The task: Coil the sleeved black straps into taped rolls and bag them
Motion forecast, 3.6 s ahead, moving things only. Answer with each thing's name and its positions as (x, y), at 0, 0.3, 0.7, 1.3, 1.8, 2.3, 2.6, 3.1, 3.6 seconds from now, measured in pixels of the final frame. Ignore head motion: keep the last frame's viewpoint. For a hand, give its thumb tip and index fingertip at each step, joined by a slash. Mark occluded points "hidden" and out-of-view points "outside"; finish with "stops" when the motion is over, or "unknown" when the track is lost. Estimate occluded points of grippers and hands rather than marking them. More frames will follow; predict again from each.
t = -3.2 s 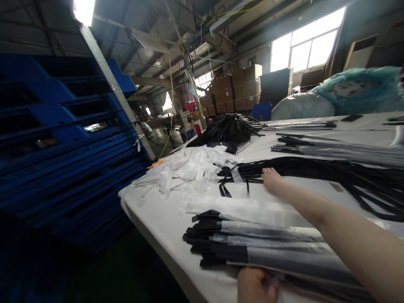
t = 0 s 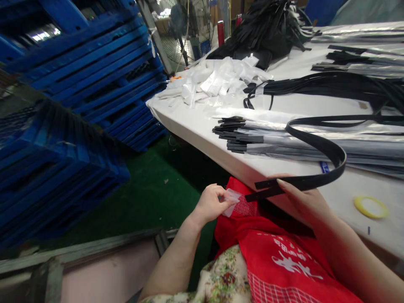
black strap: (328, 148) (312, 145) (307, 147) (307, 147) (308, 146) (301, 148) (299, 147) (291, 143) (286, 127)
clear plastic sleeve: (231, 202) (237, 204) (239, 206) (244, 211) (242, 212) (242, 213) (246, 210) (251, 209) (240, 213)
left hand: (236, 202)/(230, 206) (242, 208)/(235, 208) (240, 210)/(236, 212) (249, 216)/(246, 217) (244, 214)/(239, 218) (245, 214)/(242, 217) (249, 214)/(246, 218) (255, 212)/(254, 214) (253, 205)/(247, 206)
right hand: (278, 181)/(270, 179) (264, 192)/(258, 191) (261, 196)/(256, 193) (263, 198)/(258, 197) (266, 197)/(260, 195) (261, 200)/(257, 200) (259, 201)/(259, 206) (260, 199)/(256, 195) (280, 180)/(267, 193)

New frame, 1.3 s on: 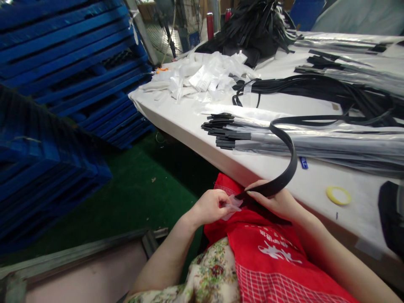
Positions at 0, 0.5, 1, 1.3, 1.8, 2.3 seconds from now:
black strap: (289, 143) (290, 142) (284, 144) (283, 143) (275, 140) (271, 124)
left hand: (237, 211)/(234, 211) (232, 209)/(227, 213) (233, 209)/(230, 212) (237, 209)/(234, 213) (243, 206)/(241, 208) (241, 199)/(235, 201)
right hand: (249, 192)/(245, 192) (253, 191)/(247, 190) (248, 194)/(244, 195) (246, 195)/(246, 200) (247, 193)/(244, 190) (265, 175)/(253, 188)

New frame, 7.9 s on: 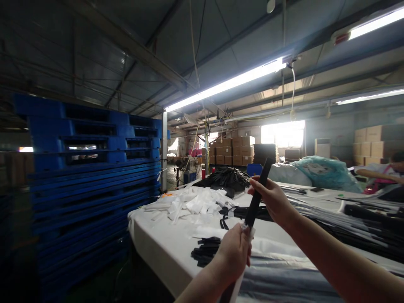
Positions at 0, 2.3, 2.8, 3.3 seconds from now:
black strap: (254, 206) hidden (329, 240) hidden
clear plastic sleeve: (242, 261) hidden (339, 244) hidden

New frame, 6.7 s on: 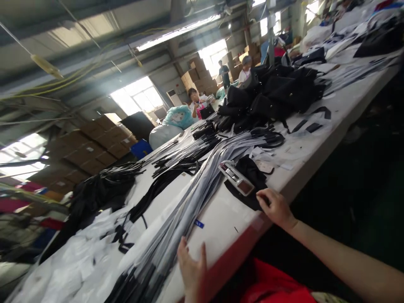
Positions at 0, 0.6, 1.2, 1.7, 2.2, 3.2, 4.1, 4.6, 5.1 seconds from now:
grey tape dispenser: (237, 178) (233, 176) (228, 174) (234, 178) (227, 185) stops
black fabric bag with green logo: (249, 181) (254, 181) (274, 180) (324, 196) (299, 227) (249, 256) (216, 254) (207, 253) (212, 264)
right hand: (260, 199)/(258, 197) (254, 181)/(255, 170) (277, 171)/(276, 161) (340, 186)/(333, 172) (313, 209)/(304, 199) (295, 233)/(292, 235) (242, 264)/(248, 257) (186, 228)/(187, 230) (223, 222)/(217, 222)

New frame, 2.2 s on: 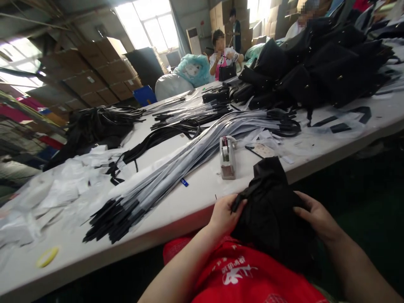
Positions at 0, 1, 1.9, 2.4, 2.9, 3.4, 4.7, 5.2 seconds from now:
black fabric bag with green logo: (273, 215) (216, 223) (186, 213) (177, 210) (182, 217) (187, 201) (179, 211) (173, 209)
left hand: (244, 200)/(243, 208) (179, 215)/(172, 201) (161, 201)/(169, 204) (179, 210)/(168, 197) unknown
right hand: (293, 204)/(288, 194) (268, 219)/(264, 219) (209, 226)/(216, 222) (166, 184)/(168, 186) (204, 188)/(199, 187) (198, 166)/(197, 169) (192, 173)/(190, 174) (199, 178)/(187, 166)

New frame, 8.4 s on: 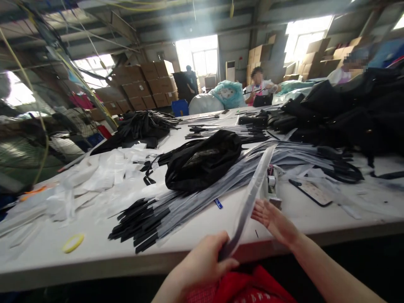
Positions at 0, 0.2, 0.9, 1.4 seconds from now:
black strap in clear sleeve: (249, 205) (278, 222) (363, 292) (300, 301)
left hand: (237, 266)/(227, 256) outside (266, 285)/(258, 299) outside
right hand: (262, 199)/(249, 200) (287, 167)/(278, 170) unknown

